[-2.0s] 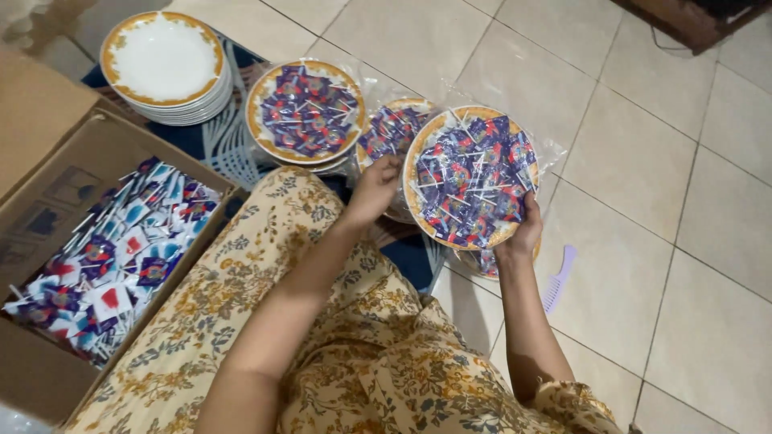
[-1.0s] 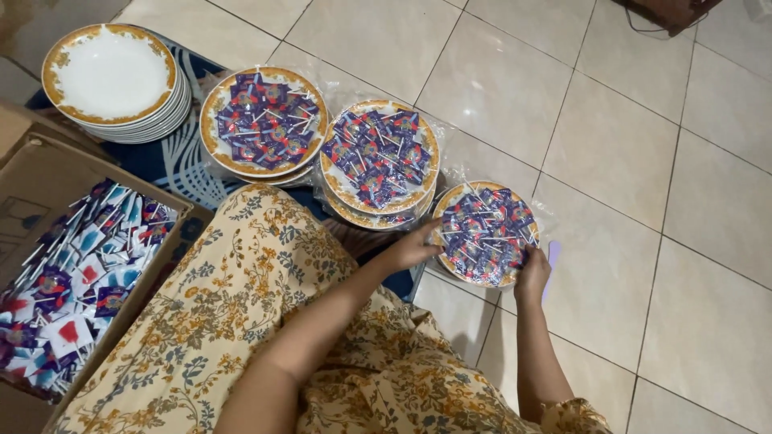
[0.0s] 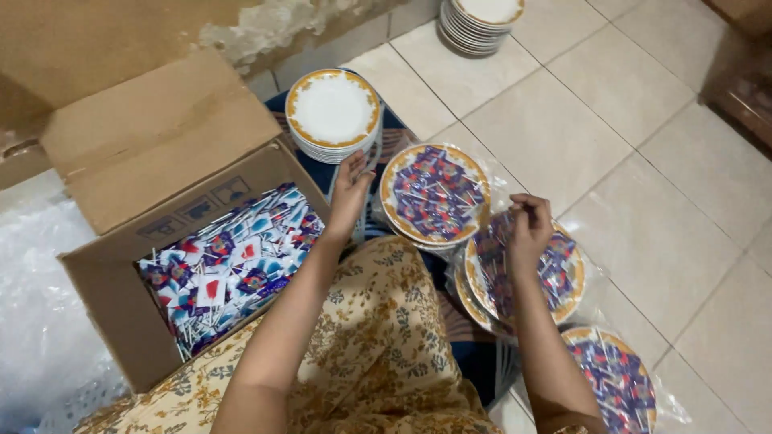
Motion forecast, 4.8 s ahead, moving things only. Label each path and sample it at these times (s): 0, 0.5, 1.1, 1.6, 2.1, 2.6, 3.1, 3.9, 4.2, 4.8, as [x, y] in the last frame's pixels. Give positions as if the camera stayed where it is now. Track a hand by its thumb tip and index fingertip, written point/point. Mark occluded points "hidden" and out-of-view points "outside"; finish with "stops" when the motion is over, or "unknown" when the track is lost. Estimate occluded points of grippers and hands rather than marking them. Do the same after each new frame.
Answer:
white plate with gold rim: [332, 108] [330, 151] [316, 158] [289, 140] [136, 189] [94, 168] stops
left hand: [372, 175]/[359, 152] [322, 176]/[307, 171] [309, 174]/[298, 181] [290, 186]/[262, 166] [169, 235]/[139, 225] [108, 238]/[72, 231] [151, 310]/[112, 299] [66, 278]/[64, 281] [63, 256]/[43, 284] [88, 262]/[56, 284]
right hand: [516, 208]/[513, 199] [358, 167]/[379, 154] [354, 173]/[375, 154] [337, 152]/[360, 126] [209, 199]/[227, 151] [224, 191]/[240, 170] [221, 212]/[224, 202] [221, 209]/[219, 208] [198, 196]/[195, 196] [160, 158]/[152, 126]

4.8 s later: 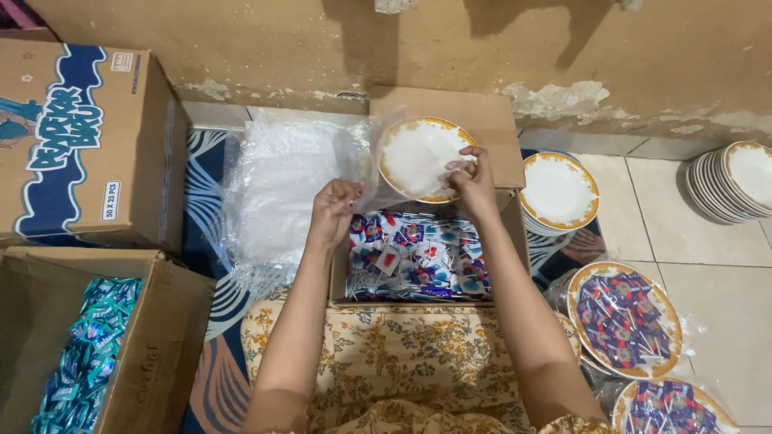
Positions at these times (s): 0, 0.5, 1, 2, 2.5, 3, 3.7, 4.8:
white plate with gold rim: [428, 159] [428, 159] [428, 159] [438, 174] [458, 262] [458, 212] [447, 177] [438, 154]
clear plastic bag: [404, 157] [424, 140] [393, 147] [387, 158] [411, 165] [433, 165] [450, 162] [428, 189]
left hand: [359, 205]/[336, 205] [369, 187]/[370, 188] [382, 192]/[379, 196] [354, 169]/[360, 181] [380, 179]/[384, 185] [422, 212]/[419, 207] [401, 216]/[402, 205] [396, 250]/[364, 194]
right hand: [449, 174]/[462, 152] [446, 205]/[456, 194] [463, 183]/[466, 195] [463, 197]/[491, 179] [490, 246]/[481, 211] [490, 231]/[503, 215] [440, 208]/[452, 202] [435, 230]/[438, 217]

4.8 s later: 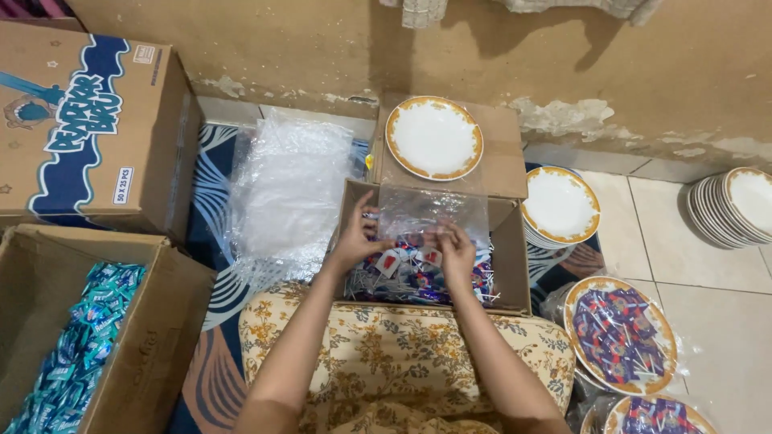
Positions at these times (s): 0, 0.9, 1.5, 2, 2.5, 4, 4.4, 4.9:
left hand: [397, 249]/[369, 193] [376, 215]/[385, 212] [377, 186]/[378, 200] [372, 210]/[368, 200] [378, 218]/[381, 209] [380, 215]/[384, 202] [382, 178]/[391, 186] [406, 192]/[393, 176]
right hand: [436, 233]/[439, 220] [473, 219]/[473, 221] [469, 214]/[469, 218] [482, 216]/[488, 213] [474, 212]/[469, 210] [478, 200]/[474, 198] [477, 200]/[478, 205] [469, 196]/[486, 184]

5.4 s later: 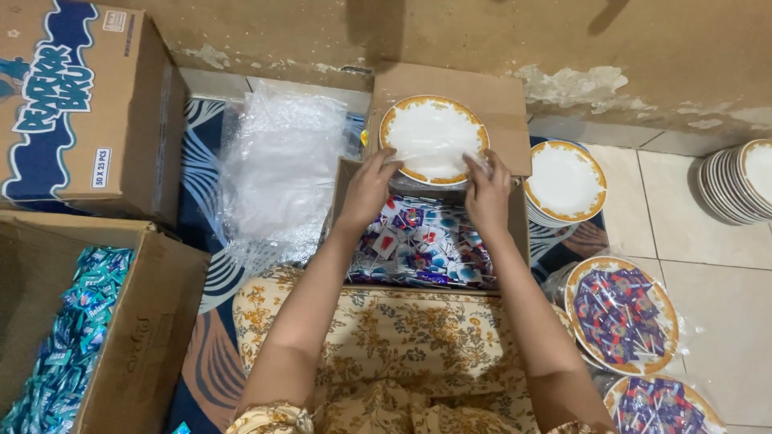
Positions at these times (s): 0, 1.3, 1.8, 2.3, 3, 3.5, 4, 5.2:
purple-wrapped lollipop: hidden [444, 215] [450, 135] [450, 135] [450, 135] [450, 135] [450, 135] [438, 111]
purple-wrapped lollipop: hidden [379, 222] [389, 223] [428, 188] [430, 117] stops
left hand: [384, 177]/[401, 166] [385, 222]/[380, 219] [386, 223]/[383, 211] [367, 208]/[367, 207] [390, 233]/[406, 213] [380, 226]/[387, 208] [390, 217]/[393, 209] [379, 218]/[376, 195]
right hand: [474, 183]/[464, 159] [448, 208]/[451, 192] [440, 219]/[440, 212] [446, 206]/[451, 195] [429, 157]/[441, 157] [452, 189]/[451, 181] [434, 229]/[431, 223] [419, 150]/[435, 156]

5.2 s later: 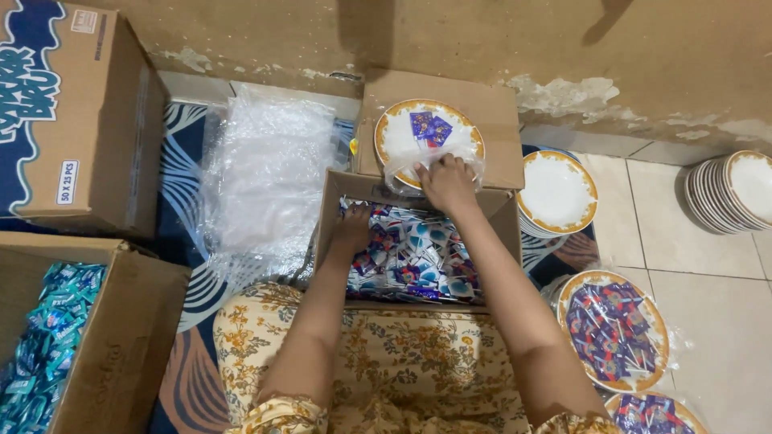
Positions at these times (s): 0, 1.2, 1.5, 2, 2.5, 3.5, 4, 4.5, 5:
purple-wrapped lollipop: hidden [399, 242] [407, 243] [458, 177] [451, 153] stops
purple-wrapped lollipop: hidden hidden hidden hidden hidden hidden [452, 235] [443, 192] [413, 151]
left hand: [374, 232]/[371, 207] [395, 244]/[401, 234] [397, 232]/[392, 232] [380, 239]/[377, 232] [369, 240]/[371, 213] [377, 264]/[378, 253] [372, 244]/[377, 241] [369, 240]/[376, 232] [374, 234]/[377, 228]
right hand: [417, 167]/[433, 171] [416, 244]/[417, 232] [415, 248]/[425, 236] [452, 195]/[465, 176] [435, 198]/[430, 186] [463, 247]/[459, 243] [470, 232]/[467, 228] [462, 206]/[462, 199] [429, 200]/[426, 198]

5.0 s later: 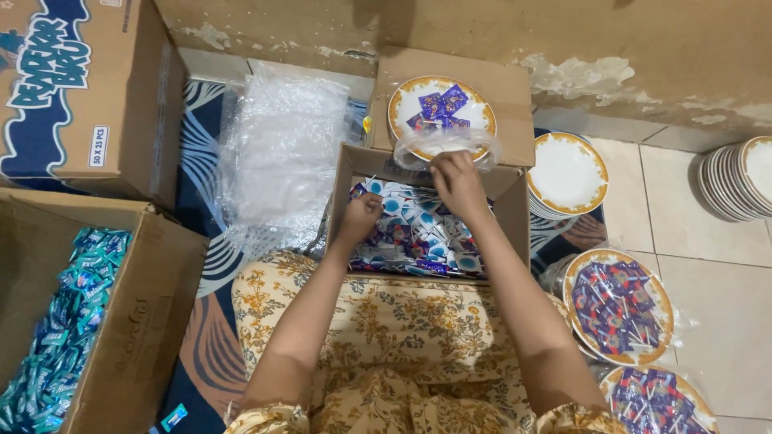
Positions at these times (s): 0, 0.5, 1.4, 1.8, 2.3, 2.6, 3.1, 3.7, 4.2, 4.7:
purple-wrapped lollipop: [373, 200] [412, 194] [433, 128] [418, 90] stops
purple-wrapped lollipop: hidden hidden hidden hidden [412, 188] [447, 155] [430, 137] stops
purple-wrapped lollipop: hidden hidden hidden hidden hidden hidden [395, 214] [408, 190] [447, 146] [454, 136]
left hand: [380, 207]/[383, 202] [396, 192]/[395, 187] [383, 213]/[383, 201] [384, 202]/[381, 201] [401, 189]/[400, 181] [381, 224]/[385, 214] [389, 227]/[392, 221] [389, 199]/[389, 187] [385, 236]/[388, 233] [388, 236]/[389, 233]
right hand: [434, 169]/[431, 167] [441, 201]/[440, 194] [438, 156]/[431, 152] [435, 154]/[430, 144] [419, 197]/[424, 185] [458, 165]/[451, 158] [438, 194]/[437, 181] [432, 189]/[429, 184] [458, 156]/[452, 155] [445, 152]/[445, 147]

